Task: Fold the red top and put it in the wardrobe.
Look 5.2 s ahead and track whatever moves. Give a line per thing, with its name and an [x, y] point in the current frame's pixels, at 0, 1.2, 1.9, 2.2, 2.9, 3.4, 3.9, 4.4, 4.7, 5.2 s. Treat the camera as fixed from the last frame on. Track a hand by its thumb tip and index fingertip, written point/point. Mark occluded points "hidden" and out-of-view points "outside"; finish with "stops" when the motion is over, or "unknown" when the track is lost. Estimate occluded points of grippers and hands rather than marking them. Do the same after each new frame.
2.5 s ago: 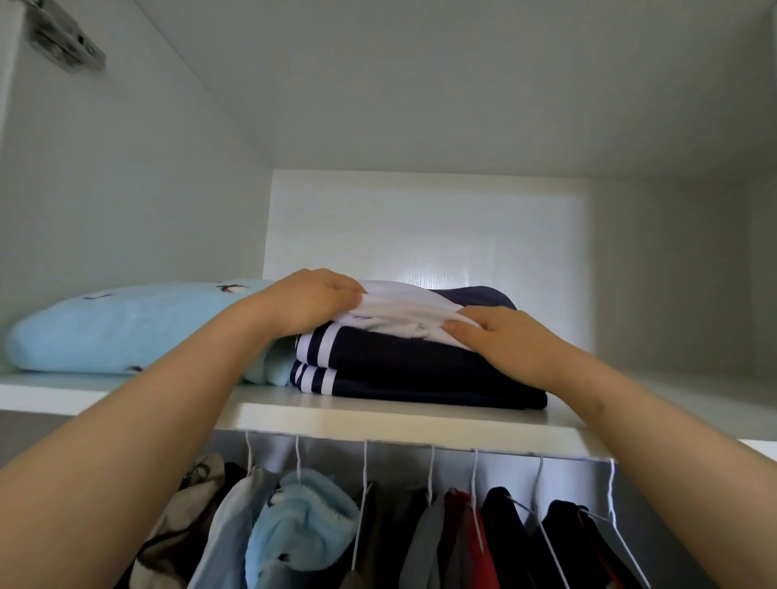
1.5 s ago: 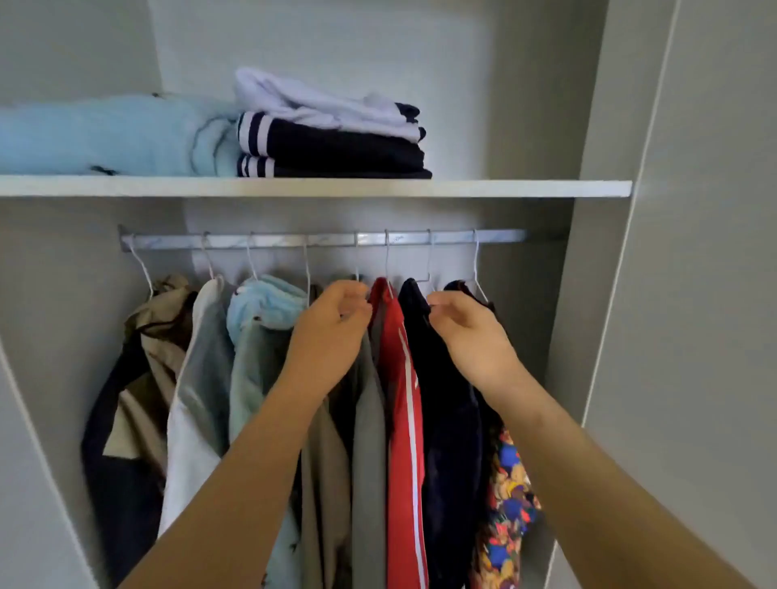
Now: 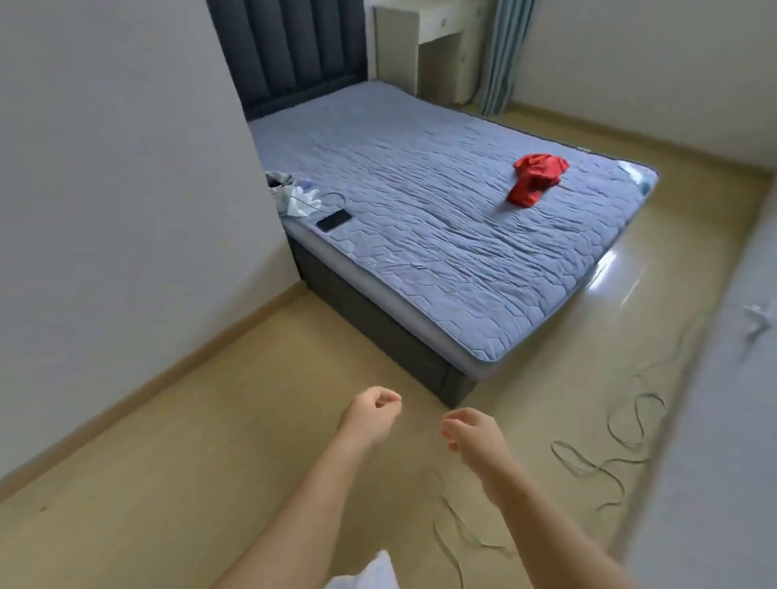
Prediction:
red polo shirt: [535, 177] [535, 177] [535, 177] [535, 177] [535, 177] [539, 178] [552, 193] [550, 193] [557, 175] [575, 161]
left hand: [395, 408]/[401, 405] [646, 222]/[653, 221] [647, 163]/[653, 161] [620, 140]/[627, 136] [561, 158]/[556, 158] [542, 179]/[536, 177] [556, 198]/[553, 204] [551, 183]/[541, 181] [560, 160]/[562, 163] [573, 145]/[574, 143]
right hand: [445, 426]/[435, 425] [665, 251]/[662, 247] [678, 175]/[677, 171] [653, 149]/[648, 157] [595, 156]/[595, 156] [582, 177]/[581, 175] [579, 177]/[578, 175] [572, 181]/[570, 183] [576, 165]/[566, 161] [592, 156]/[582, 155]

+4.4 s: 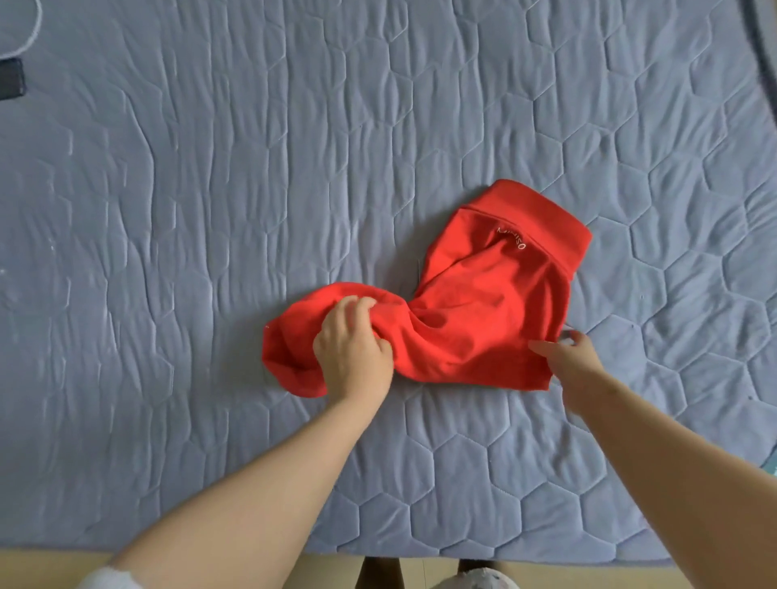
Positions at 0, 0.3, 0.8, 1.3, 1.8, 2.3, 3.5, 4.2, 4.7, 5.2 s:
red polo shirt: [449, 318] [443, 317] [412, 381] [288, 496] hidden hidden hidden [338, 272] [391, 256] [389, 264]
left hand: [370, 336]/[368, 302] [438, 308]/[442, 317] [398, 349]/[423, 345] unknown
right hand: [527, 343]/[550, 328] [477, 364]/[462, 321] [488, 423]/[500, 370] [476, 363]/[494, 274] unknown

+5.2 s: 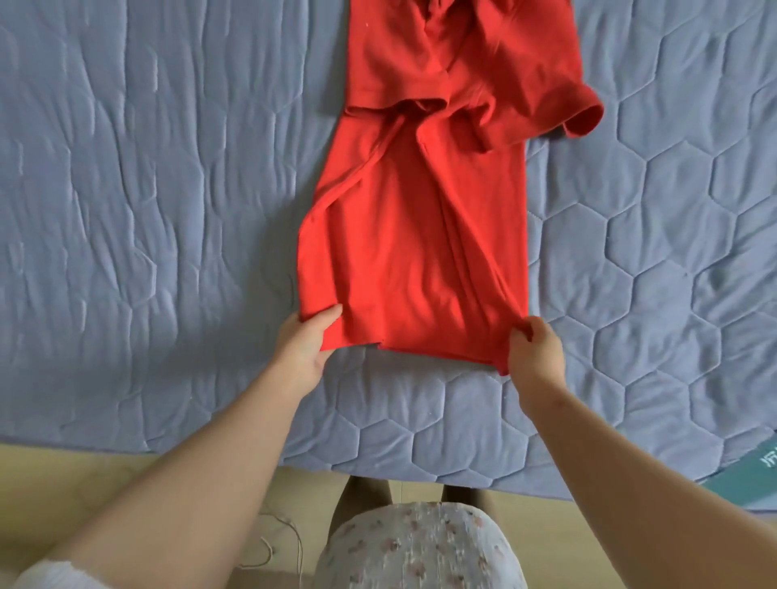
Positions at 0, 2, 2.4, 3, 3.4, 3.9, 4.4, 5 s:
red polo shirt: [425, 170] hidden [431, 249] [414, 212] [373, 196] [415, 200] [459, 194] [480, 183]

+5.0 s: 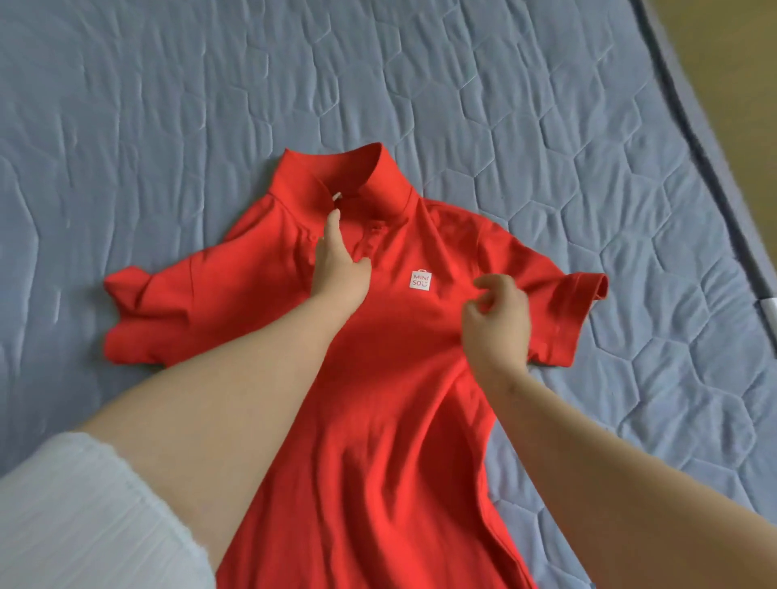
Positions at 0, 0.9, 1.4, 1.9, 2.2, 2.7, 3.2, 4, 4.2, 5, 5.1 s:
red polo shirt: [370, 376] [319, 356] [320, 354] [322, 369] [319, 374] [336, 382] [334, 386] [338, 418] [338, 418] [347, 434] [346, 425]
left hand: [362, 259]/[337, 211] [226, 291]/[217, 261] [123, 246]/[95, 251] [146, 328]/[149, 328] [131, 316]/[131, 307] [280, 328]/[259, 286] [450, 410]/[461, 351] [441, 379]/[442, 358] [479, 434]/[459, 389] [478, 417]/[491, 372] [498, 378]/[505, 339]
right hand: [476, 305]/[472, 281] [324, 297]/[335, 282] [326, 296]/[338, 281] [321, 297]/[334, 280] [315, 299]/[334, 280] [425, 333]/[421, 333] [517, 335]/[526, 345] [459, 430]/[493, 381] [484, 558]/[499, 527] outside outside

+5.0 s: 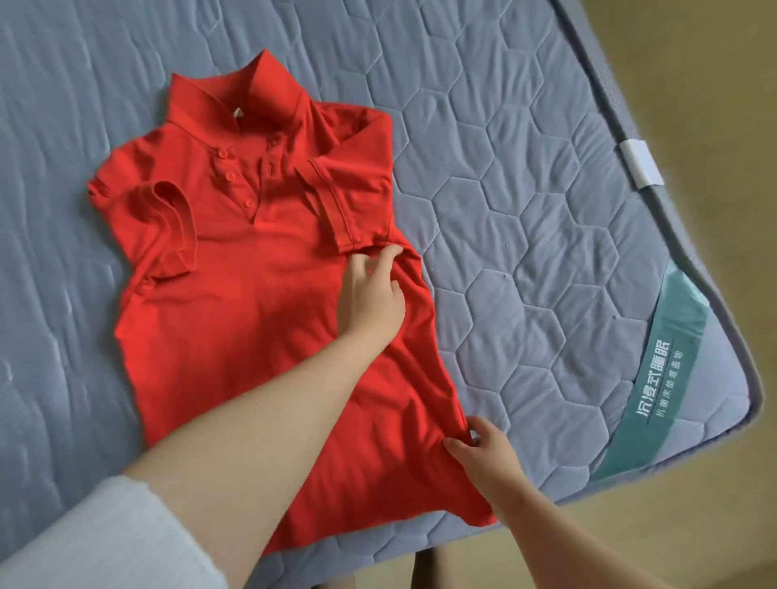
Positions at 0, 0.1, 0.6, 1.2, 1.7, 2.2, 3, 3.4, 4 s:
red polo shirt: [285, 318] [283, 311] [286, 310] [220, 320] [210, 326] [211, 325] [221, 335] [201, 359] outside
left hand: [389, 278]/[396, 241] [402, 244]/[406, 211] [391, 217]/[375, 203] [127, 242]/[132, 207] [147, 298]/[101, 274] [169, 438]/[174, 440] [186, 523]/[158, 506] [175, 573]/[172, 564] outside
right hand: [444, 440]/[447, 429] [443, 443]/[446, 436] [437, 418]/[448, 430] [232, 478]/[214, 425] [178, 512]/[186, 459] [249, 527]/[247, 509] [284, 498]/[316, 477] [289, 532]/[295, 533] outside

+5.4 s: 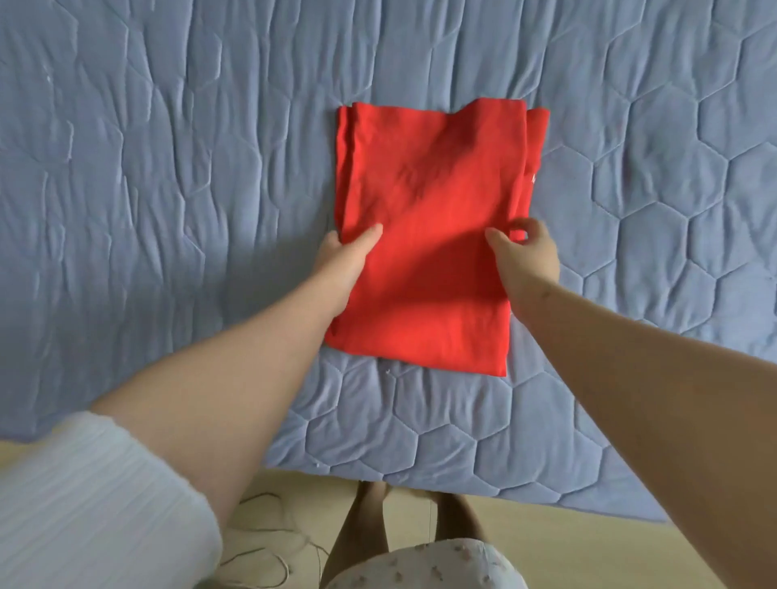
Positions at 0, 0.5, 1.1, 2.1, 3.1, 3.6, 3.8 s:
red polo shirt: [431, 237] [443, 238] [439, 286] [414, 355] [422, 396] [420, 396] [401, 407]
left hand: [379, 223]/[358, 231] [383, 187]/[350, 181] [391, 337]/[370, 331] [343, 360]/[341, 362] [403, 409]/[367, 354] [385, 396]/[327, 345] [357, 395]/[349, 395]
right hand: [489, 225]/[505, 218] [538, 194]/[557, 190] [466, 332]/[476, 335] [490, 345]/[499, 363] [466, 390]/[499, 348] [458, 383]/[491, 344] [443, 381]/[470, 381]

